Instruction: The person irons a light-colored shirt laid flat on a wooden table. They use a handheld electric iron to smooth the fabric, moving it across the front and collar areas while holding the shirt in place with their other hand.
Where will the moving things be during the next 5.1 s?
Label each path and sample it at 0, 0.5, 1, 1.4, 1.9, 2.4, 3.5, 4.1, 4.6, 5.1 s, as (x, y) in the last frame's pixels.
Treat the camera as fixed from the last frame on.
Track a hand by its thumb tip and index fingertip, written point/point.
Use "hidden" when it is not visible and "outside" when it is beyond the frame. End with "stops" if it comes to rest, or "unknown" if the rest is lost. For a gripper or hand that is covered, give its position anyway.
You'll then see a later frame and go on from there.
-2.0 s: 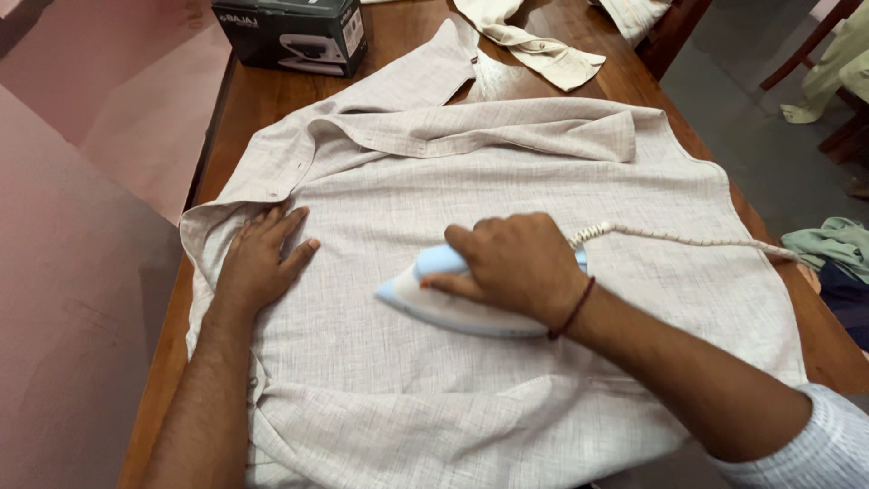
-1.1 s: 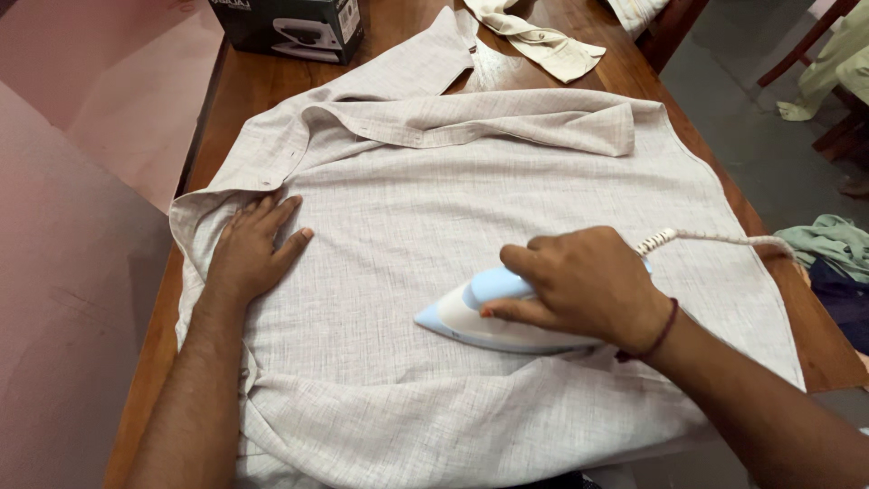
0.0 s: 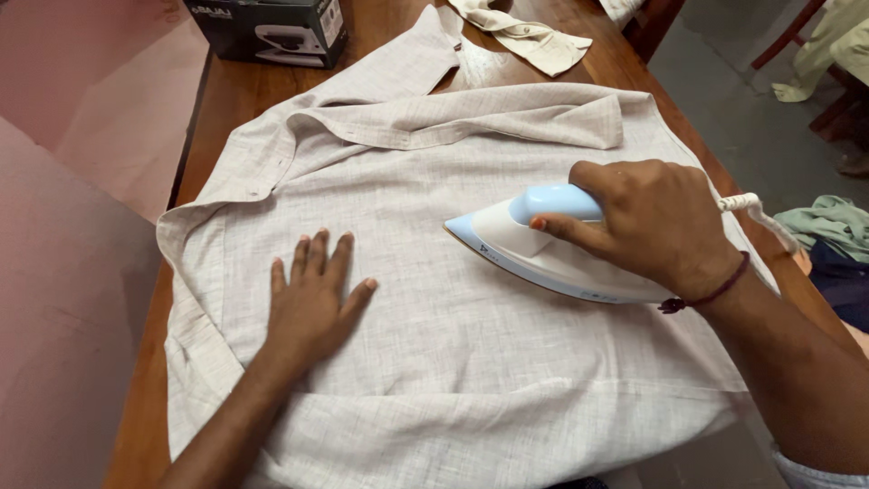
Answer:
blue and white electric iron: (570, 249) (565, 262) (574, 243) (581, 252) (598, 291) (632, 330) (686, 326) (602, 244) (412, 281) (473, 256)
left hand: (374, 280)/(345, 232) (363, 289)/(337, 238) (367, 278)/(346, 235) (495, 206)/(520, 189) (527, 215)/(532, 180) (528, 214)/(532, 179) (510, 199)/(518, 177) (380, 240)/(366, 199) (317, 246)/(293, 212) (318, 245)/(295, 210)
right hand: (534, 230)/(591, 207) (523, 251)/(577, 229) (537, 232)/(583, 209) (546, 253)/(586, 222) (566, 297)/(599, 261) (602, 351)/(623, 296) (668, 339)/(687, 293) (573, 216)/(595, 163) (365, 244)/(367, 205) (433, 209)/(437, 171)

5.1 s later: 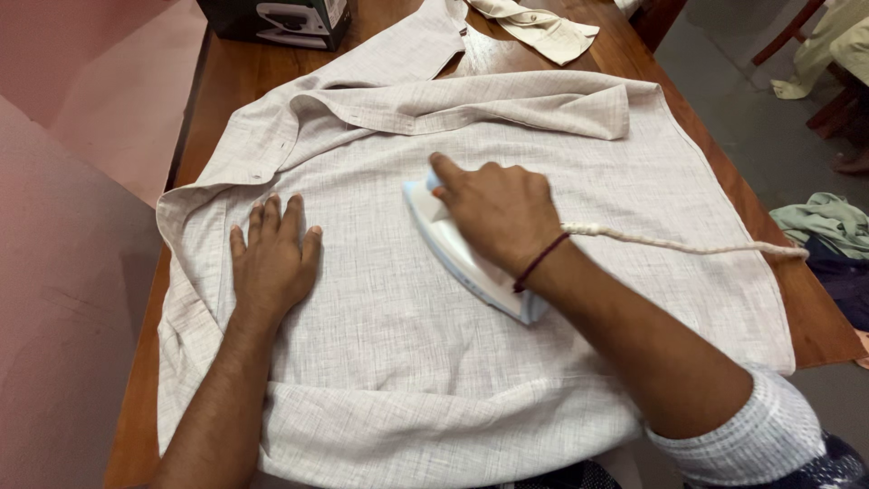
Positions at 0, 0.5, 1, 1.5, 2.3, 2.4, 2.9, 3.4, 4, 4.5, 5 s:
blue and white electric iron: (475, 244) (586, 226) (665, 215) (710, 207) (718, 199) (721, 198) (687, 183) (347, 262) (330, 292) (383, 354) (410, 279)
left hand: (316, 231)/(293, 196) (318, 232)/(294, 196) (316, 232)/(293, 197) (317, 231)/(294, 196) (298, 228)/(275, 190) (296, 227)/(275, 190) (265, 209)/(265, 196) (212, 197)/(254, 190) (219, 199)/(263, 189) (279, 213)/(289, 204) (282, 216)/(289, 205)
right hand: (435, 196)/(440, 157) (563, 168)/(566, 146) (651, 151)/(663, 129) (706, 141)/(724, 119) (719, 135)/(737, 114) (720, 133)/(740, 111) (653, 153)/(700, 128) (314, 274)/(322, 232) (290, 302)/(306, 268) (351, 394)/(365, 344) (372, 281)/(391, 246)

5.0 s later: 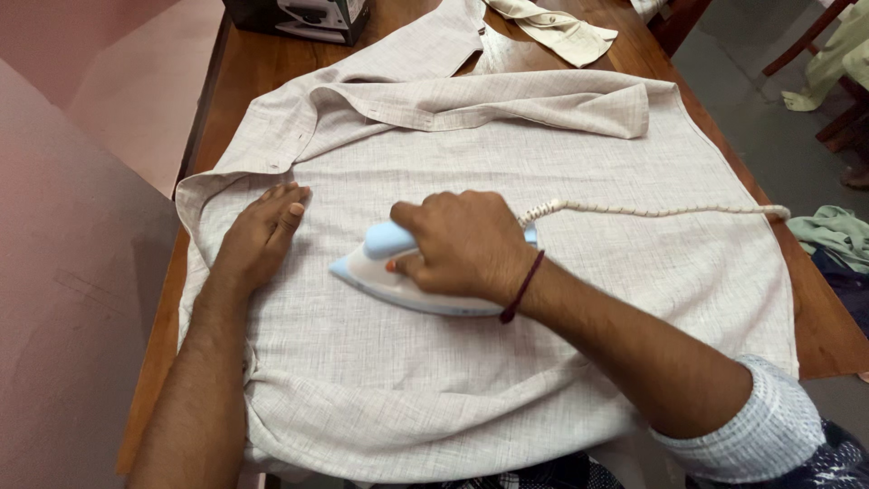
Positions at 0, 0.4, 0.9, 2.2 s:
blue and white electric iron: (429, 272) (446, 295) (489, 354) (527, 292)
left hand: (301, 204)/(307, 193) (333, 233)/(308, 186) (332, 235)/(309, 188) (375, 236)/(350, 190)
right hand: (391, 272)/(411, 238) (415, 302)/(432, 263) (466, 379)/(461, 324) (500, 289)/(519, 254)

